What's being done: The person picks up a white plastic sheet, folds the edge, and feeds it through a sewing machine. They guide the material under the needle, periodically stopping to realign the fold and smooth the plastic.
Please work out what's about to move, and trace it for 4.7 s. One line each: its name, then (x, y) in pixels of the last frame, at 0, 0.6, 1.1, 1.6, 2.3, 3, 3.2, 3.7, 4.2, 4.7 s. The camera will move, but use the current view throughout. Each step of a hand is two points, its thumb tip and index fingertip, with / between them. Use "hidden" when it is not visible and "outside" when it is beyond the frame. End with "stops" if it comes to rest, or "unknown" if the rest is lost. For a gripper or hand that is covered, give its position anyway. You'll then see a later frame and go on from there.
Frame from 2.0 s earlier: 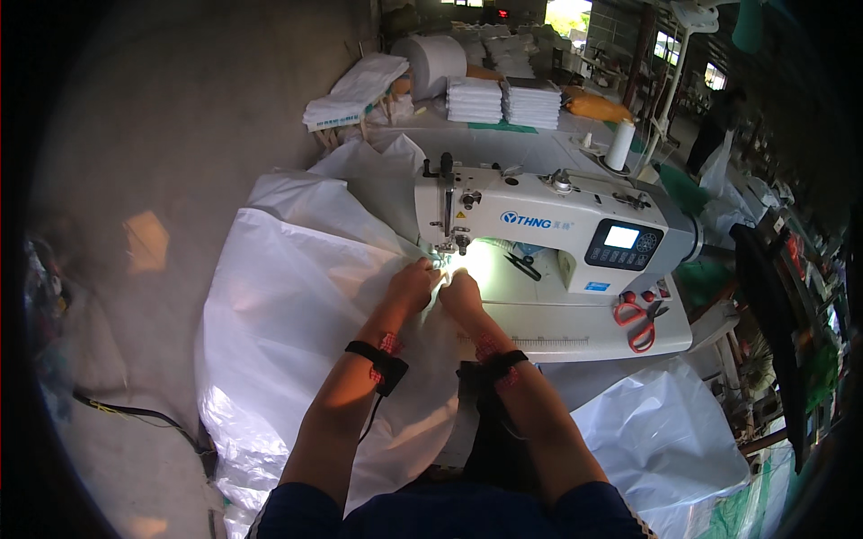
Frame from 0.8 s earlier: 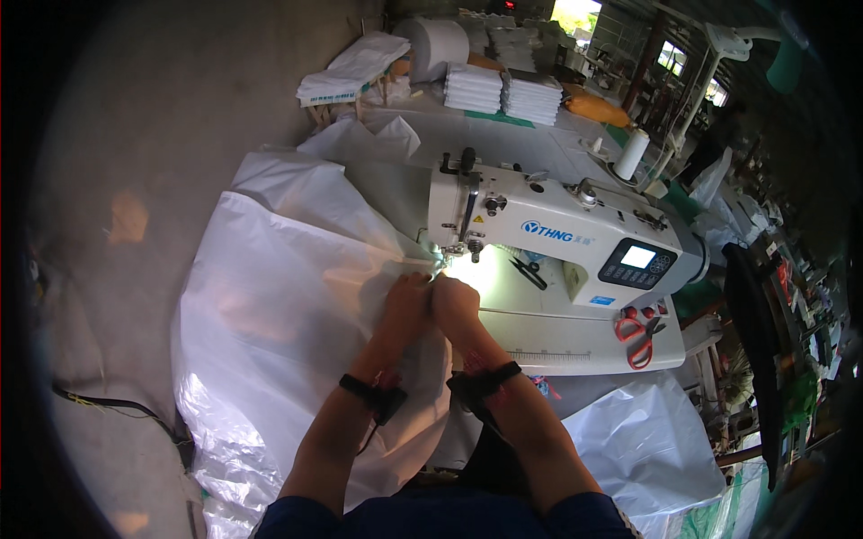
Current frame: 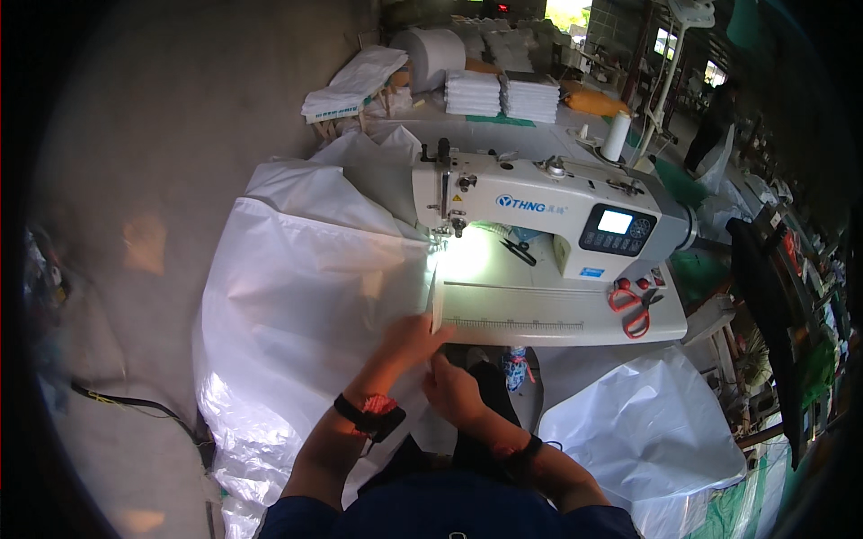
large white plastic sheet: (313, 290) (314, 300) (314, 293) (311, 288) (336, 260) (345, 248) (335, 267) (318, 299) (305, 351) (307, 332)
left hand: (443, 328)/(429, 328) (413, 363)/(407, 364) (433, 362)/(428, 366) (423, 358)/(424, 355) (306, 276)/(297, 259) (300, 262)/(298, 245) (319, 309)/(310, 289) (364, 339)/(341, 312) (249, 344)/(252, 324) (255, 285)/(263, 267)
right hand: (429, 375)/(435, 361) (381, 430)/(369, 425) (432, 276)/(437, 275) (436, 302)/(442, 303) (402, 330)/(390, 343) (371, 401)/(367, 390) (358, 423)/(348, 415) (394, 449)/(392, 458) (390, 425)/(397, 435) (385, 323)/(385, 323)

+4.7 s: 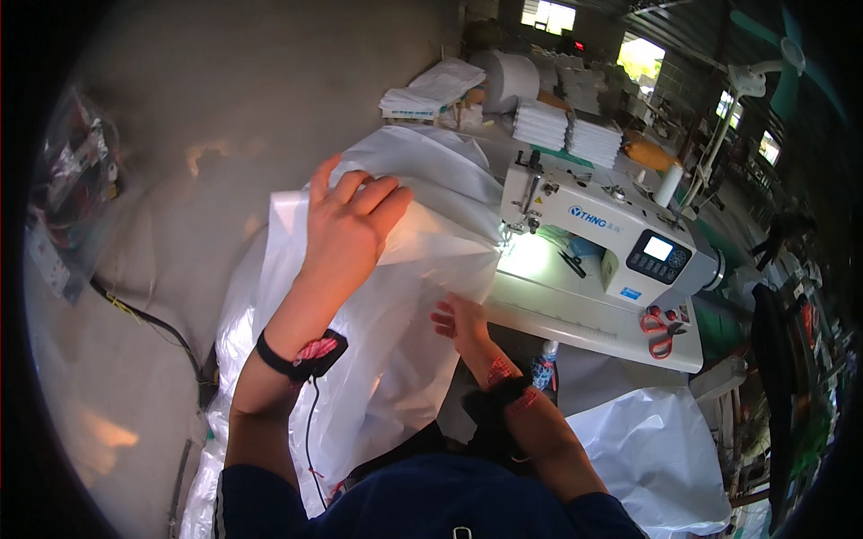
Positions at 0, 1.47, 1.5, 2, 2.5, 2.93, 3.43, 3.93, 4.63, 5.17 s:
large white plastic sheet: (391, 276) (420, 254) (420, 254) (397, 249) (393, 260) (388, 261) (394, 260) (401, 244) (410, 226) (412, 230)
left hand: (386, 207)/(400, 194) (369, 250)/(387, 243) (375, 250)/(392, 242) (374, 382)/(382, 385) (408, 401)/(410, 397) (441, 386)/(429, 379) (466, 404)/(452, 403) (465, 378)/(459, 378) (395, 258)/(387, 238) (413, 220)/(405, 202)
right hand: (450, 295)/(448, 298) (484, 277)/(505, 278) (484, 264)/(505, 265) (479, 318)/(482, 330) (420, 406)/(411, 393) (432, 423)/(433, 424) (492, 278)/(496, 276) (487, 315)/(501, 296) (491, 289)/(499, 278) (500, 268)/(503, 274)

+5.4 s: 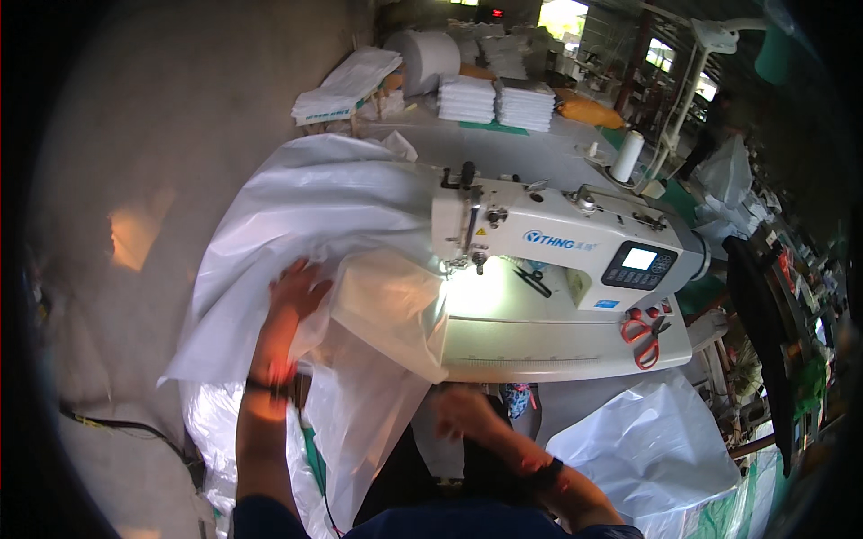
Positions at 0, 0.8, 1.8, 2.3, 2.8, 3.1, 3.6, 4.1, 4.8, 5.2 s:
large white plastic sheet: (334, 280) (340, 297) (334, 335) (332, 353) (311, 358) (324, 354) (325, 337) (323, 324) (323, 311) (315, 308)
left hand: (326, 289)/(318, 272) (296, 274)/(303, 257) (413, 475)/(412, 474) (350, 512)/(342, 507) (225, 423)/(230, 423) (216, 390)/(212, 397) (219, 375)/(216, 378) (400, 384)/(408, 357) (436, 386)/(427, 391) (445, 386)/(439, 388)
right hand: (436, 406)/(434, 405) (401, 477)/(394, 478) (425, 418)/(417, 411) (421, 432)/(417, 433) (420, 494)/(422, 500) (407, 448)/(401, 447) (431, 462)/(427, 467) (404, 398)/(414, 394) (447, 415)/(453, 402) (442, 330)/(451, 319)

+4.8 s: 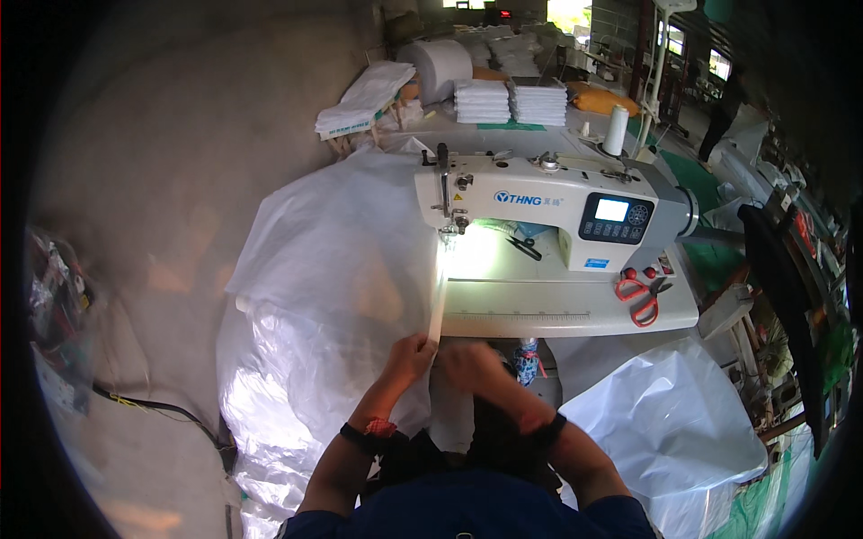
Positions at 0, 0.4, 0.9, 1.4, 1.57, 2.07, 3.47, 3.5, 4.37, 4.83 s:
large white plastic sheet: (337, 276) (333, 278) (344, 272) (359, 277) (360, 277) (363, 272) (349, 281) (352, 278) (341, 261) (320, 242)
left hand: (435, 341)/(428, 349) (443, 342)/(439, 345) (395, 321)/(390, 302) (358, 278)/(351, 257) (359, 270)/(353, 251) (351, 256)/(352, 234) (301, 265)/(292, 232) (307, 265)/(299, 230) (247, 209)/(251, 198) (249, 349)/(258, 339)
right hand: (445, 369)/(452, 359) (444, 296)/(453, 286) (448, 308)/(454, 298) (447, 281)/(449, 284) (448, 281)/(450, 283) (448, 278)/(450, 282) (456, 288)/(458, 282) (455, 288)/(457, 280) (458, 286)/(456, 279) (441, 309)/(437, 306)

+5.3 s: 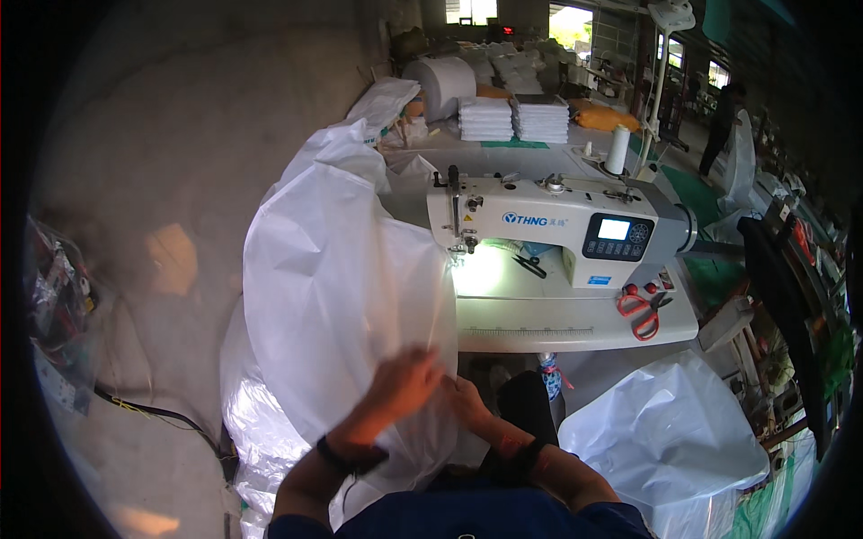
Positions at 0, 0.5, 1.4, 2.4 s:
left hand: (440, 377)/(438, 365) (299, 323)/(283, 311) (411, 349)/(398, 316) (427, 385)/(418, 369)
right hand: (439, 384)/(431, 388) (437, 393)/(431, 402) (427, 406)/(422, 409) (467, 381)/(457, 388)

